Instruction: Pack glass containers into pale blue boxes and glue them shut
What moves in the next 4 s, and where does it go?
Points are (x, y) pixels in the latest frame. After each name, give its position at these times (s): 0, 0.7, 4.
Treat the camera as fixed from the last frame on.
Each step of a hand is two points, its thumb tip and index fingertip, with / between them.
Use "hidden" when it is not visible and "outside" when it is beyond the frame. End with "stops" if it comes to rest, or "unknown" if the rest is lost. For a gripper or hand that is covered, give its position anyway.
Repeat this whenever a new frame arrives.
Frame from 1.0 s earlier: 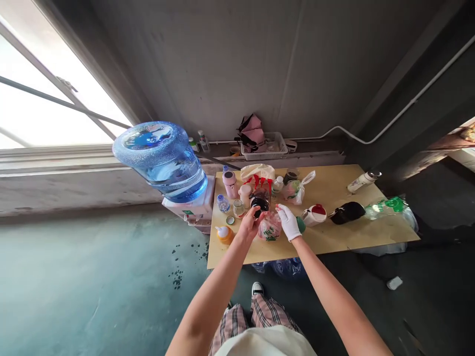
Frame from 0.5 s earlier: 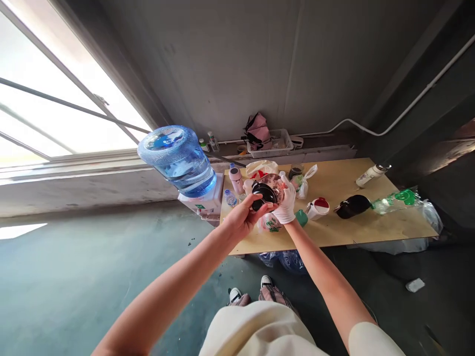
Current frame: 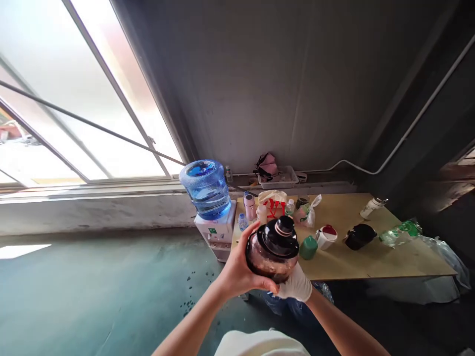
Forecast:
pink translucent water bottle with black top: (272, 252) (271, 333) (171, 258)
small black bottle cap with pink strap: (285, 226) (289, 300) (249, 238)
left hand: (278, 293)/(259, 223) outside/(275, 294) (195, 266)/(166, 201)
right hand: (266, 296)/(260, 248) (282, 285)/(291, 295) (258, 240)/(246, 201)

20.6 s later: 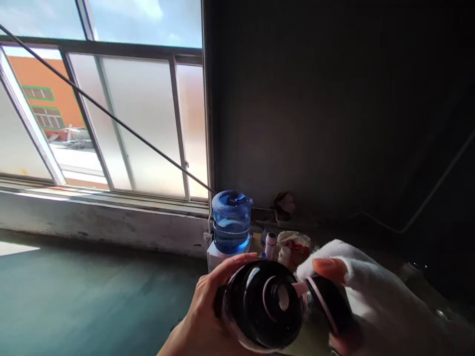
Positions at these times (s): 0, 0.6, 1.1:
pink translucent water bottle with black top: (260, 305) (245, 347) outside
small black bottle cap with pink strap: (329, 303) (275, 340) (297, 349)
left hand: (261, 345)/(241, 255) outside/(244, 313) outside/(267, 336)
right hand: (318, 352)/(307, 270) (269, 319)/(288, 324) (294, 353)/(295, 347)

